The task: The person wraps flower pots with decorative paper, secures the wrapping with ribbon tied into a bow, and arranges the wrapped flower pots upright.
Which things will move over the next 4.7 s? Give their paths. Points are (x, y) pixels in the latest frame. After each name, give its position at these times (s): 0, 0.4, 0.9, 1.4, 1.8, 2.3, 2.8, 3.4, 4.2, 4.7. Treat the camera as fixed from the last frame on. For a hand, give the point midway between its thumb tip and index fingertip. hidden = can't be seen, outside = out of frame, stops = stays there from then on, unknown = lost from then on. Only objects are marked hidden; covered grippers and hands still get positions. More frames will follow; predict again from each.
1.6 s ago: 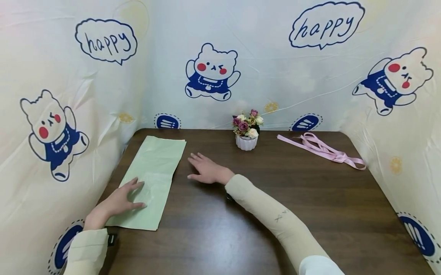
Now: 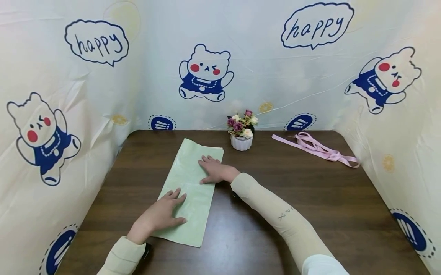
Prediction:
green and beige wrapping paper: (192, 188) (200, 190) (210, 192) (224, 195) (239, 196) (247, 194) stops
left hand: (179, 209) (191, 212) (202, 217) (217, 224) (231, 227) (238, 228) (241, 227) (240, 225) (238, 223) (239, 203)
right hand: (192, 171) (201, 172) (210, 175) (222, 177) (235, 177) (244, 176) (253, 168) (263, 171) (265, 176) (252, 171)

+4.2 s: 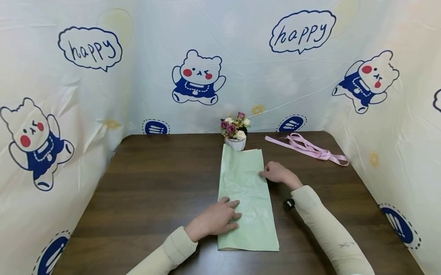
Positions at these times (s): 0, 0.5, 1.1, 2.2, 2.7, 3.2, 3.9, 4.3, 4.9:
green and beige wrapping paper: (245, 194) (245, 194) (240, 199) (228, 198) (224, 197) (228, 200) (234, 198) stops
left hand: (233, 223) (234, 203) (230, 187) (197, 183) (178, 186) (172, 183) (197, 199) unknown
right hand: (258, 175) (246, 171) (227, 170) (233, 192) (241, 193) (244, 194) (250, 193) (252, 193) (248, 184)

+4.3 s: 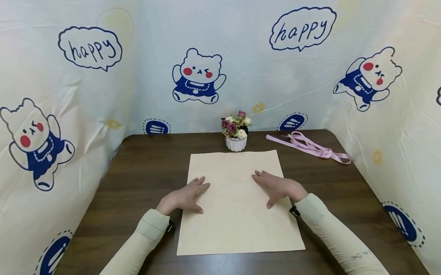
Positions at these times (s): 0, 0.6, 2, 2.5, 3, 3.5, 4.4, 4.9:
green and beige wrapping paper: (237, 197) (236, 197) (236, 196) (236, 195) (238, 192) (240, 188) stops
white pot with flowers: (236, 134) (236, 134) (235, 133) (235, 133) (235, 130) (231, 133) (220, 147) (215, 159)
right hand: (253, 192) (249, 183) (230, 138) (230, 140) (231, 137) (229, 141) (222, 152) (220, 165)

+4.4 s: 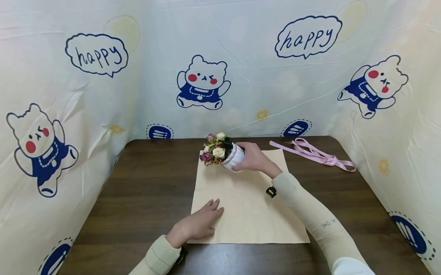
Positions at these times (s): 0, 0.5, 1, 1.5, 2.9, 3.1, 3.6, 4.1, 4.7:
white pot with flowers: (224, 153) (219, 165) (217, 173) (215, 177) (215, 177) (216, 176) (225, 179) stops
left hand: (212, 219) (212, 220) (212, 221) (212, 221) (215, 216) (219, 201) (224, 173) stops
right hand: (226, 158) (223, 171) (223, 178) (221, 180) (218, 177) (221, 173) (233, 169) (273, 175) (281, 183)

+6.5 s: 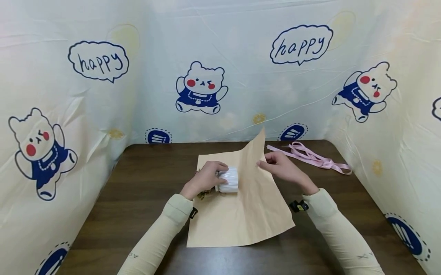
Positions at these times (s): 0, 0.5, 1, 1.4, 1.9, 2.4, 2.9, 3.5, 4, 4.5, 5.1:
green and beige wrapping paper: (241, 197) (243, 200) (240, 200) (240, 199) (237, 195) (236, 195) (233, 194) stops
white pot with flowers: (224, 180) (232, 181) (230, 182) (214, 184) (214, 184) (214, 184) (214, 184) (214, 184) (204, 188) (204, 190) (204, 194)
left hand: (223, 176) (233, 177) (232, 176) (222, 159) (217, 164) (210, 167) (210, 170) (208, 174) (208, 174) (208, 173) (226, 177)
right hand: (252, 167) (239, 166) (232, 168) (230, 169) (222, 175) (218, 178) (225, 171) (226, 171) (225, 174) (225, 177) (223, 178)

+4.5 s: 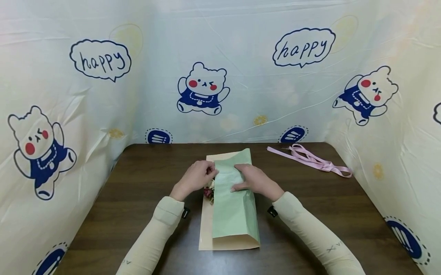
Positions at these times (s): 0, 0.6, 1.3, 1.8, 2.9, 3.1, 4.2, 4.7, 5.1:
green and beige wrapping paper: (232, 198) (232, 198) (229, 197) (231, 197) (226, 191) (227, 188) (234, 180) stops
white pot with flowers: (209, 192) (210, 196) (213, 186) (215, 180) (225, 177) (231, 173) (249, 165) (241, 167) (243, 166)
left hand: (209, 175) (227, 178) (229, 181) (227, 189) (233, 201) (231, 200) (231, 185) (227, 188) (228, 188)
right hand: (225, 178) (224, 180) (229, 180) (232, 184) (235, 175) (236, 178) (243, 180) (238, 181) (239, 181)

